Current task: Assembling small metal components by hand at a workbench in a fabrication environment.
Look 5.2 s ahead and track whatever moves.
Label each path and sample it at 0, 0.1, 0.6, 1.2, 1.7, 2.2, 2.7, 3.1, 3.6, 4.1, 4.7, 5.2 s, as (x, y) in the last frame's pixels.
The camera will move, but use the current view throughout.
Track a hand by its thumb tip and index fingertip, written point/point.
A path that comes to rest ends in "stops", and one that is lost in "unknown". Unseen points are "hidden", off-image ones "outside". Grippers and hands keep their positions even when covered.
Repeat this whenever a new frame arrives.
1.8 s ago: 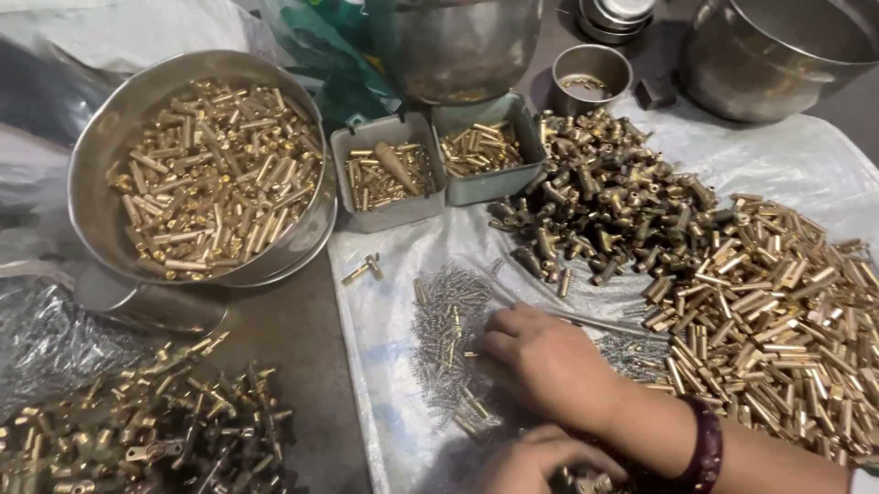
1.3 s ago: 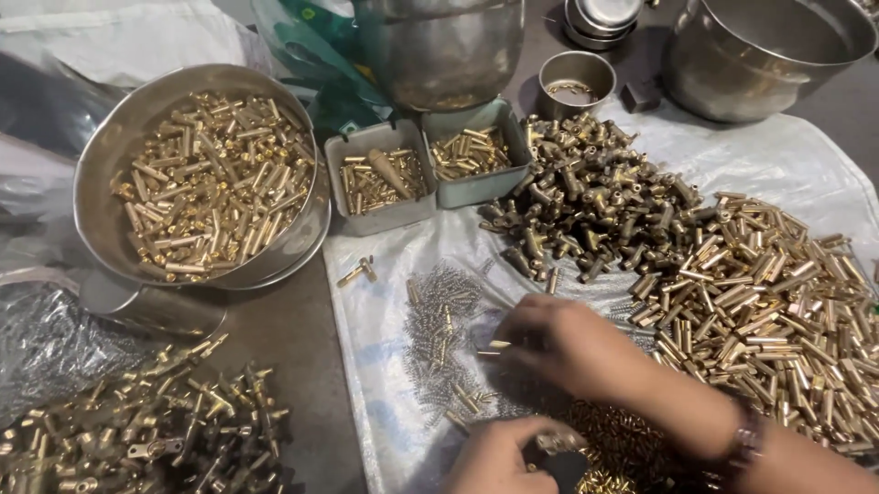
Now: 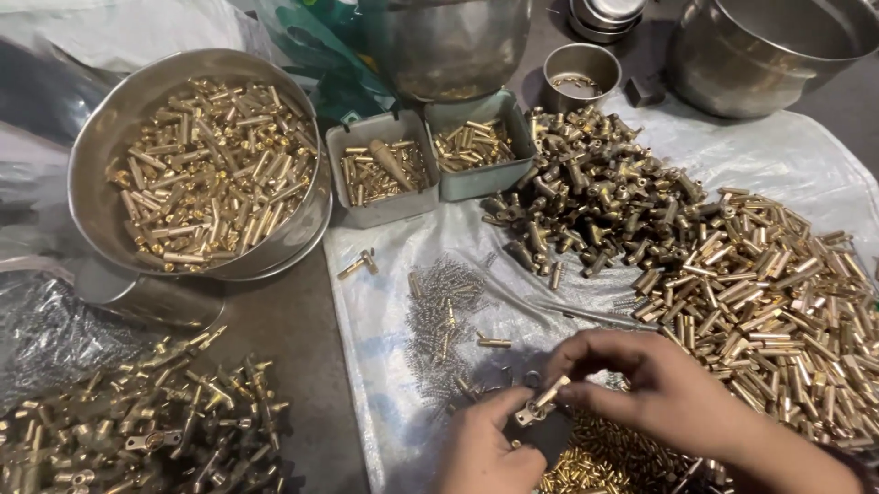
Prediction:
brass latch housing with two-hole flange: (534, 410) (531, 409) (534, 410) (552, 461) (527, 430) (496, 420) hidden hidden hidden hidden hidden hidden
brass latch housing with two-hole flange: hidden hidden hidden hidden hidden hidden (596, 262) (575, 313) (567, 408) (523, 405) (518, 408) (540, 407)
brass tube: (556, 276) (556, 276) (556, 276) (556, 276) (556, 276) (556, 276) (556, 276) (556, 276) (556, 276) (556, 276) (556, 276) (548, 325)
left hand: (540, 444)/(545, 399) (545, 443)/(553, 406) (555, 437)/(557, 403) (555, 419)/(566, 454) (531, 385)/(546, 424) (478, 381)/(500, 389) (551, 421)/(562, 428) (536, 425)/(538, 381) (558, 454)/(590, 410) (542, 425)/(548, 384) (533, 431)/(539, 381) (553, 442)/(560, 403)
right hand: (574, 399)/(545, 369) (588, 414)/(559, 378) (558, 389)/(546, 377) (513, 338)/(501, 327) (506, 345)/(485, 326) (524, 408)/(521, 385) (588, 262)/(597, 250) (581, 311)/(582, 289) (504, 317)/(493, 294) (551, 399)/(540, 388) (539, 405)/(539, 389) (569, 295)/(560, 269)

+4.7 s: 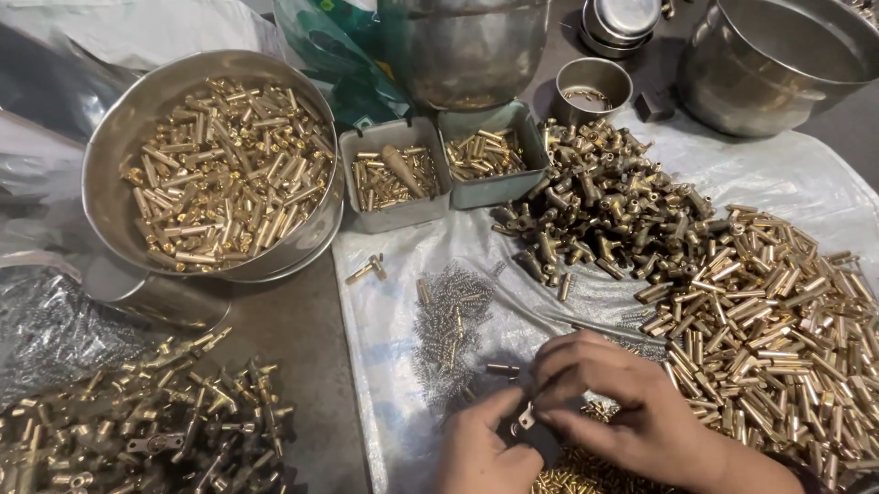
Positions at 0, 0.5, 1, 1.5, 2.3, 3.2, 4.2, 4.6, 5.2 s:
brass latch housing with two-hole flange: (525, 419) (547, 419) (535, 421) (548, 439) (503, 405) (377, 404) hidden hidden hidden
brass latch housing with two-hole flange: hidden hidden hidden hidden hidden hidden (518, 382) (567, 408) (550, 411)
brass tube: (564, 287) (557, 336) (548, 393) hidden hidden hidden hidden hidden hidden
left hand: (539, 443)/(546, 392) (559, 455)/(566, 416) (549, 448)/(551, 411) (551, 427)/(557, 425) (479, 381)/(507, 399) (376, 414)/(378, 380) (510, 336)/(519, 349) (580, 438)/(594, 410) (562, 448)/(574, 404)
right hand: (549, 417)/(549, 401) (578, 307)/(569, 280) (561, 398)/(545, 381) (566, 436)/(548, 409) (561, 423)/(554, 397) (647, 303)/(652, 285) (602, 319)/(586, 299) (582, 316)/(592, 296) (578, 429)/(578, 416)

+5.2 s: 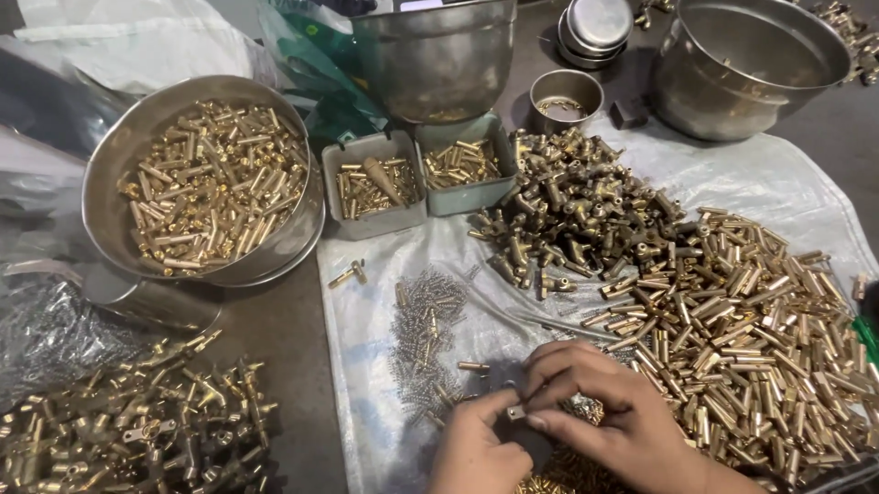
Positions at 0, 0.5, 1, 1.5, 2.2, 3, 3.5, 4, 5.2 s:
brass latch housing with two-hole flange: (523, 410) (551, 448) (527, 419) (490, 401) (478, 399) (482, 427) hidden hidden hidden
brass latch housing with two-hole flange: hidden hidden hidden hidden hidden hidden (459, 375) (493, 387) (446, 365)
left hand: (535, 446)/(547, 404) outside/(577, 455) (529, 452)/(543, 418) (488, 391)/(509, 389) (461, 366)/(493, 398) (483, 380)/(498, 409) (488, 397)/(502, 369) (510, 419)/(511, 374) (465, 399)/(470, 346)
right hand: (539, 424)/(540, 412) (504, 359)/(503, 335) (557, 401)/(544, 381) (572, 390)/(555, 370) (515, 400)/(510, 379) (568, 300)/(564, 272) (560, 304)/(559, 284) (520, 396)/(506, 373) (563, 412)/(533, 393)

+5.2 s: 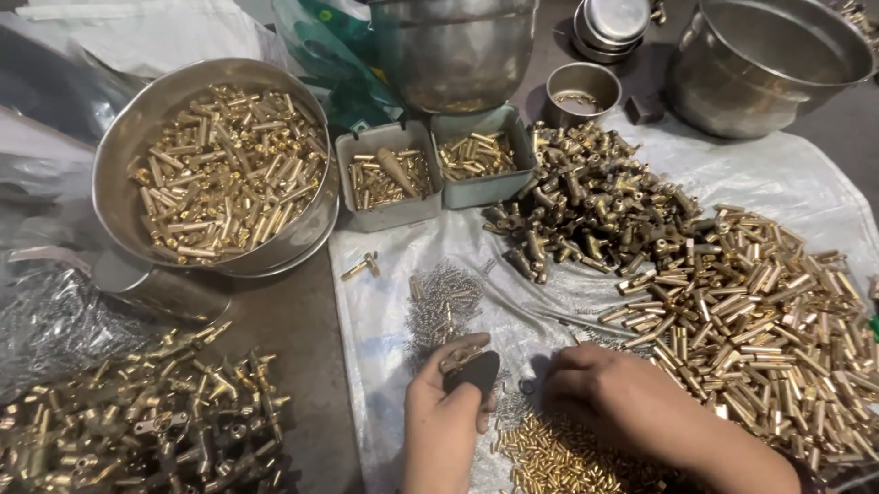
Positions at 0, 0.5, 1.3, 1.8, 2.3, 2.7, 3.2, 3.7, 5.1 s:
brass latch housing with two-hole flange: (460, 358) (478, 368) (522, 403) (519, 392) stops
left hand: (480, 393)/(485, 340) (495, 402)/(513, 360) (548, 425)/(552, 394) (538, 425)/(546, 390) (527, 433)/(547, 385) (528, 431)/(542, 379) (525, 428)/(537, 387) (519, 425)/(529, 388) (518, 430)/(520, 384)
right hand: (578, 408)/(547, 388) (587, 399)/(550, 373) (547, 404)/(534, 395) (577, 354)/(572, 339) (638, 324)/(641, 299) (591, 364)/(588, 337) (565, 396)/(549, 371) (563, 408)/(546, 378) (573, 376)/(561, 356)

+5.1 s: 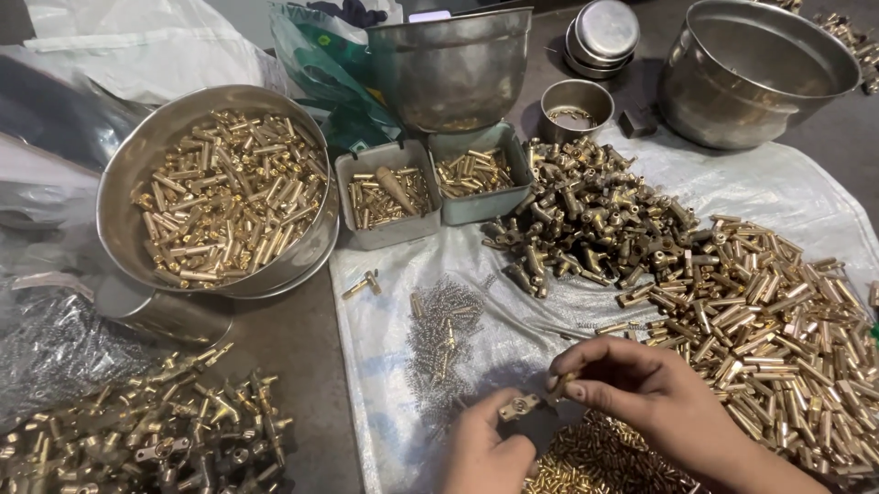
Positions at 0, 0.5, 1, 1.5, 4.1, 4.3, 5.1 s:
brass latch housing with two-hole flange: (519, 406) (540, 425) (543, 437) (494, 414) hidden (487, 406) hidden
brass tube: (560, 384) (551, 404) hidden hidden hidden hidden hidden
left hand: (525, 447)/(525, 400) (557, 441)/(556, 410) (534, 418)/(517, 415) (474, 365)/(516, 421) (492, 363)/(519, 404) (483, 362)/(514, 406) unknown
right hand: (579, 391)/(566, 372) (562, 400)/(550, 385) (576, 416)/(565, 376) (577, 433)/(560, 414) (580, 418)/(571, 398) (572, 426)/(564, 404) (559, 439)/(545, 400)

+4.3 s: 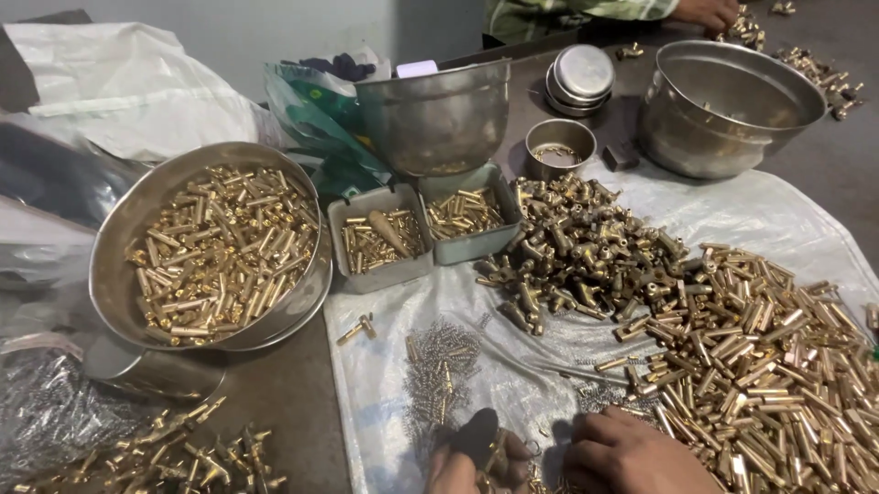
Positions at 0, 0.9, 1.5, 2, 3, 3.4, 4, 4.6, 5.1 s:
brass latch housing with two-hole flange: hidden hidden hidden (585, 394) (533, 453) (533, 464) (547, 472) (501, 450) (513, 465)
right hand: (582, 476)/(572, 452) outside/(551, 452) (615, 364)/(616, 348) (601, 397)/(606, 369) (567, 434)/(560, 419) (601, 347)/(606, 326) (567, 444)/(547, 436) (574, 419)/(551, 392) (560, 469)/(546, 446)

